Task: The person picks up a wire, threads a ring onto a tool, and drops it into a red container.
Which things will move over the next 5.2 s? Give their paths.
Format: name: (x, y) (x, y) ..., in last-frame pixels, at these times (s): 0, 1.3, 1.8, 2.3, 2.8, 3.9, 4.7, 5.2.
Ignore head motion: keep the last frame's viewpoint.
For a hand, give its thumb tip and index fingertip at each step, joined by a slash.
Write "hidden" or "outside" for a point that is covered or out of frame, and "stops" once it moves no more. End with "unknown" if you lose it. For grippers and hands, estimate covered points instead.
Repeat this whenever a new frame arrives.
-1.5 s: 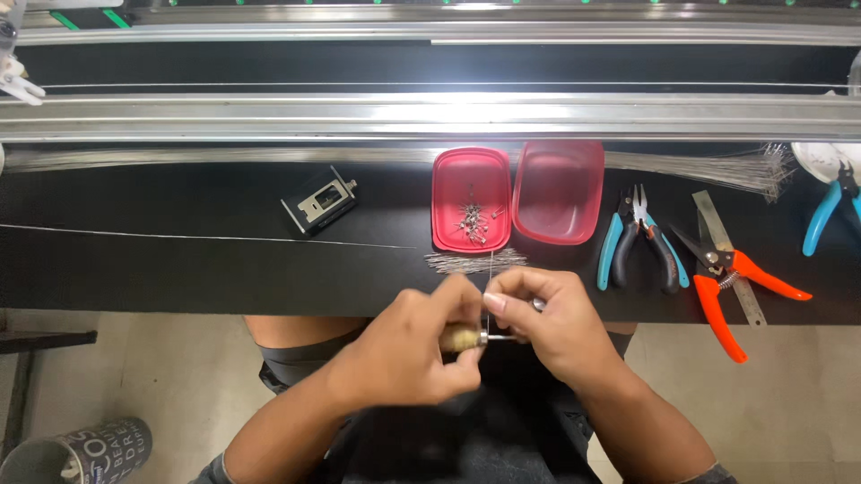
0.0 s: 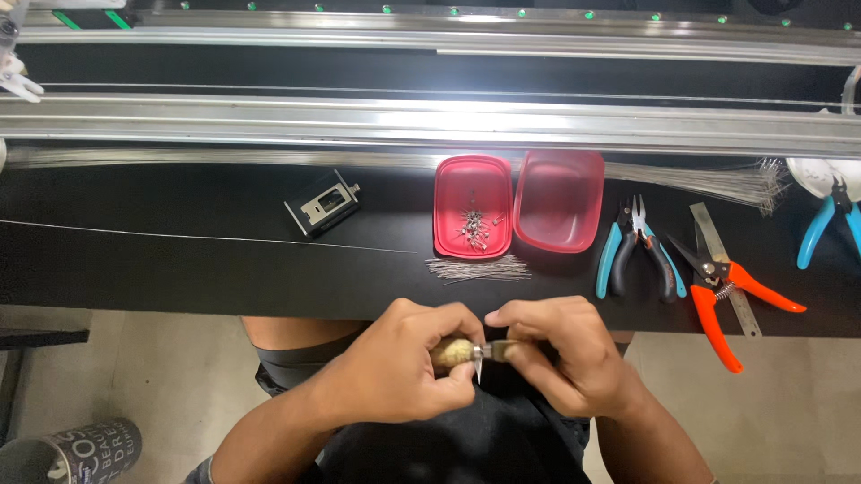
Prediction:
wooden-handled tool with thin metal pin: (456, 352) (461, 339) (453, 336) (436, 287) (605, 477) (472, 348) (442, 335) (464, 344)
wooden-handled tool with metal socket: (503, 351) (507, 330) (526, 323) hidden hidden hidden (518, 325) (510, 338)
short thin wire: (479, 367) (484, 339) hidden hidden hidden hidden hidden hidden
short thin wire: hidden hidden hidden hidden hidden (493, 294) (469, 346) (491, 377)
left hand: (466, 373)/(476, 354) (464, 355)/(486, 334) (458, 348)/(459, 326) (450, 292)/(471, 242) (594, 479)/(624, 468) (468, 358)/(501, 322) (455, 350)/(458, 343) (471, 357)/(484, 322)
right hand: (511, 345)/(493, 319) (504, 344)/(500, 309) (523, 335)/(525, 316) (506, 285)/(499, 271) (523, 272)/(526, 266) (492, 299)/(496, 310) (523, 333)/(510, 321) (522, 327)/(527, 351)

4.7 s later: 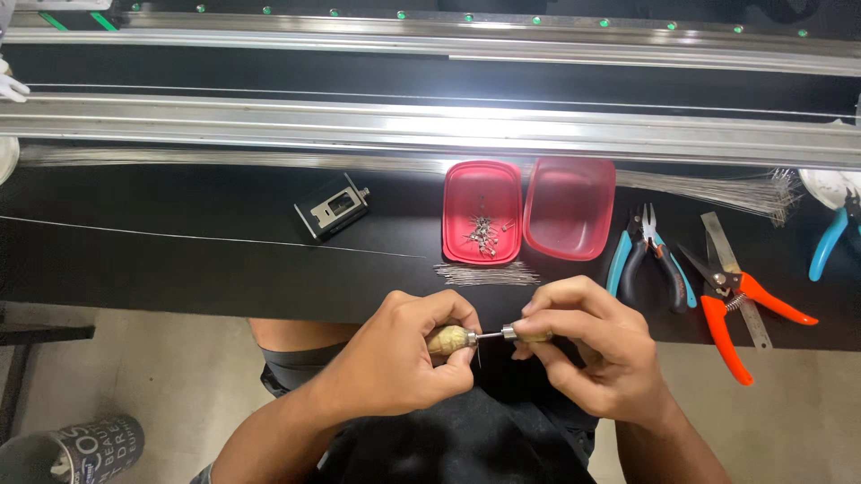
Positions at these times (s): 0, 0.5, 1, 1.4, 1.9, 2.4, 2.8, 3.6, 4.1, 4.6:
wooden-handled tool with thin metal pin: (452, 340) (474, 350) (467, 346) (463, 341) (471, 339) (436, 279) (429, 294) (468, 345) (456, 346) (428, 326)
wooden-handled tool with metal socket: (529, 332) (520, 345) (519, 336) (512, 336) (513, 327) hidden hidden (545, 335) (546, 303) (479, 321)
short thin wire: (479, 352) (501, 384) (489, 340) (484, 318) (497, 341) hidden hidden hidden hidden hidden
short thin wire: hidden hidden hidden hidden hidden hidden hidden (497, 332) (491, 332) (462, 333)
left hand: (465, 356)/(468, 349) (481, 363)/(494, 329) (473, 357)/(492, 336) (472, 356)/(470, 318) (464, 340)/(466, 330) (444, 287)/(466, 264) (444, 309)/(441, 277) (482, 363)/(476, 333) (468, 363)/(479, 339) (440, 343)/(448, 329)
right hand: (534, 340)/(521, 328) (533, 335)/(536, 358) (516, 348)/(515, 315) (504, 335)/(504, 332) (529, 309)/(527, 345) (518, 297)/(514, 279) (515, 276)/(512, 276) (495, 327)/(497, 338) (533, 312)/(524, 287) (492, 328)/(470, 318)

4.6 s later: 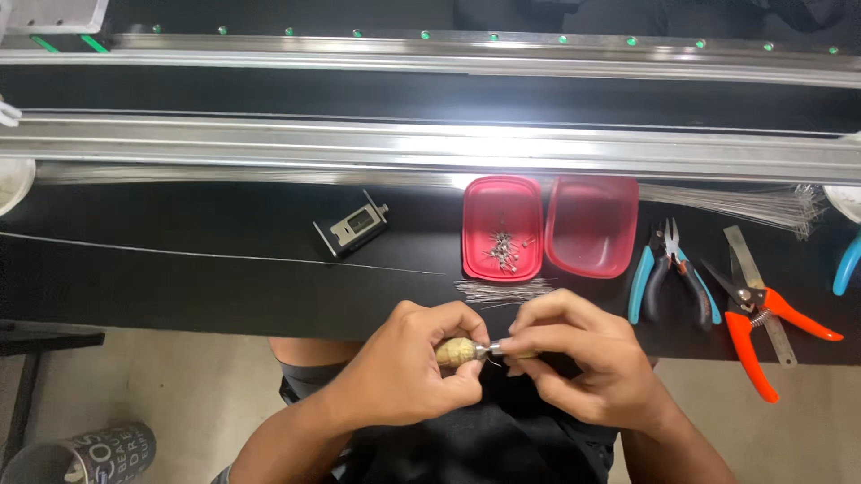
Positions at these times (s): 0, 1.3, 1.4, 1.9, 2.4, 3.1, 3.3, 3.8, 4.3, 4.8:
wooden-handled tool with thin metal pin: (457, 352) (489, 318) (494, 320) (495, 328) (461, 281) (471, 331) (479, 331) (496, 341) (511, 351) (482, 347)
wooden-handled tool with metal socket: (511, 350) (539, 316) (539, 312) (544, 315) (566, 316) (596, 317) (604, 318) (590, 331) (580, 335) (578, 309)
short thin wire: (492, 360) (511, 298) (520, 332) hidden hidden hidden hidden hidden hidden hidden
short thin wire: hidden hidden hidden hidden hidden (606, 254) (593, 265) (560, 296) (540, 310) (521, 327)
left hand: (470, 370)/(477, 355) (499, 334)/(496, 293) (496, 333)/(516, 311) (496, 335)/(493, 319) (471, 281)/(501, 252) (489, 343)/(483, 323) (497, 343)/(488, 328) (515, 363)/(510, 334) (519, 362)/(526, 330) (493, 361)/(506, 338)
right hand: (523, 356)/(502, 347) (533, 315)/(531, 316) (555, 303)/(547, 323) (541, 312)/(540, 318) (538, 302)/(541, 280) (554, 287)/(556, 277) (574, 288)/(572, 285) (536, 327)/(542, 338) (529, 333)/(542, 342) (563, 320)/(557, 302)

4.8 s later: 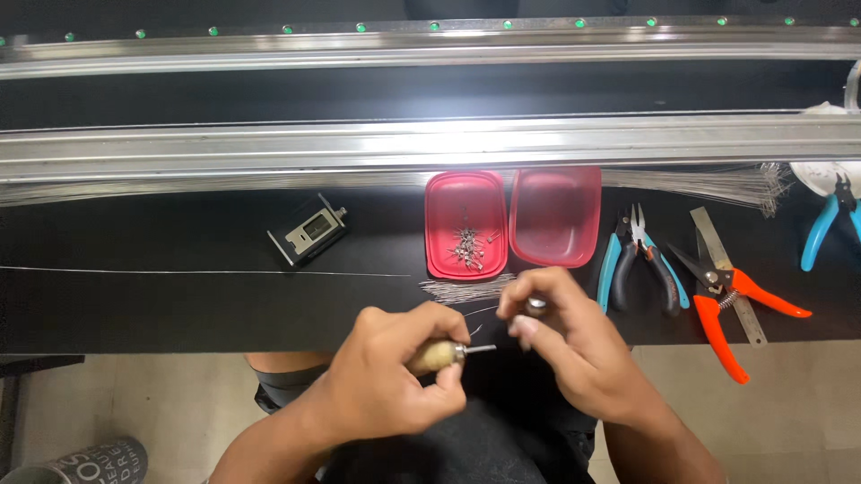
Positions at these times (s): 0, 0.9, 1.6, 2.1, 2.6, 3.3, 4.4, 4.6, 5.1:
wooden-handled tool with thin metal pin: (436, 356) (454, 374) (452, 371) (449, 365) (442, 349) (412, 319) (444, 354) (447, 358) (458, 369)
wooden-handled tool with metal socket: (535, 308) (511, 368) (499, 365) (500, 352) (546, 328) hidden (530, 340) (528, 340) (518, 348)
short thin wire: (475, 332) hidden (489, 397) hidden hidden hidden hidden hidden hidden
left hand: (448, 369)/(458, 345) (465, 386)/(472, 340) (463, 388)/(487, 352) (455, 379)/(476, 360) (449, 365)/(453, 334) (430, 336)/(425, 305) (464, 372)/(452, 344) (464, 375)/(453, 347) (472, 375)/(473, 342)
right hand: (520, 320)/(514, 302) (510, 366)/(513, 372) (506, 346)/(532, 370) (499, 366)/(497, 339) (538, 340)/(548, 320) (507, 288)/(498, 288) (475, 336)/(478, 342) (474, 337)/(477, 342) (482, 332)/(486, 339)

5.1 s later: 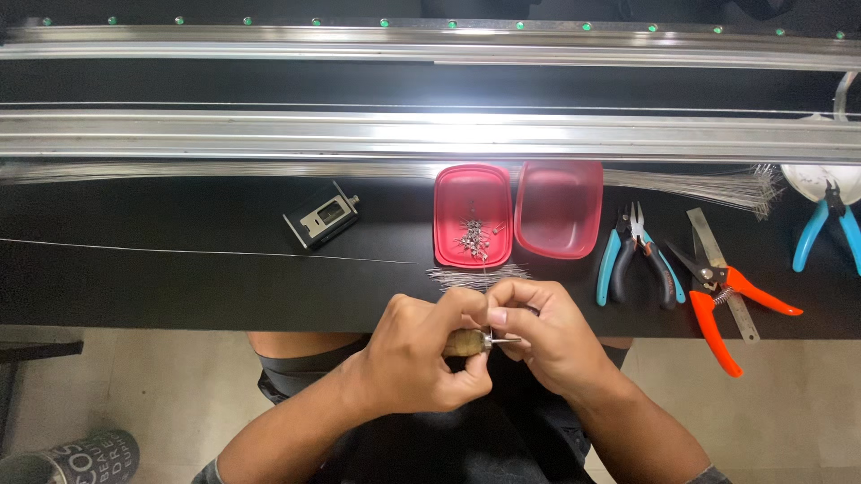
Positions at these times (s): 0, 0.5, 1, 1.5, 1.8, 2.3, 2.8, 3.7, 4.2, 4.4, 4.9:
wooden-handled tool with thin metal pin: (467, 343) (448, 333) (454, 342) (464, 344) (463, 348) (463, 346) (464, 340) (429, 309) (451, 330) (442, 324) (450, 331)
wooden-handled tool with metal socket: (524, 326) (513, 333) (502, 340) (513, 330) (513, 336) (509, 333) (504, 330) (530, 322) (544, 318) stops
short thin wire: (486, 292) (484, 322) (483, 355) (485, 356) (487, 357) (490, 358) (487, 341) hidden hidden hidden hidden
left hand: (479, 350)/(482, 316) (458, 348)/(465, 329) (468, 356)/(470, 347) (475, 353)/(488, 334) (471, 355)/(487, 339) (467, 358)/(484, 335) (463, 340)/(460, 332) (446, 325)/(439, 295) (466, 349)/(461, 324) (455, 343)/(451, 317) (466, 348)/(460, 325)
right hand: (489, 312)/(493, 320) (520, 329)/(509, 326) (507, 345)/(497, 333) (513, 347)/(508, 308) (512, 347)/(507, 312) (527, 323)/(526, 343) (512, 314)/(516, 344) (516, 272)/(509, 269) (496, 310)/(497, 314) (510, 281)/(510, 275) (498, 306)/(499, 318)

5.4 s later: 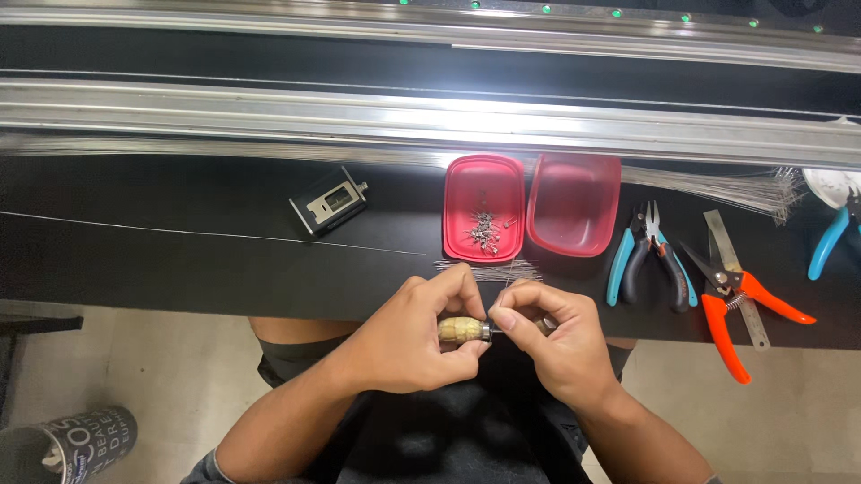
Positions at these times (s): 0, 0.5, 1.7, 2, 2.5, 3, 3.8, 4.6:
wooden-handled tool with thin metal pin: (463, 329) (479, 350) (471, 346) (467, 340) (467, 337) (474, 335) (434, 277) (464, 337)
wooden-handled tool with metal socket: (548, 324) hidden (518, 334) (513, 329) (516, 332) (515, 326) hidden (543, 327)
short thin wire: (506, 289) (496, 289) (502, 378) (494, 366) (485, 320) (498, 336) hidden hidden
left hand: (480, 349)/(472, 320) (477, 354)/(492, 345) (473, 357)/(494, 336) (472, 350)/(492, 326) (471, 353)/(482, 325) (475, 339)/(470, 326) (446, 290)/(461, 243) (478, 355)/(475, 321)
right hand: (497, 312)/(496, 320) (492, 300)/(501, 313) (538, 318)/(521, 339) (530, 321)/(538, 339) (508, 339)/(511, 323) (528, 314)/(522, 338) (518, 271)/(513, 271) (495, 318)/(497, 328)

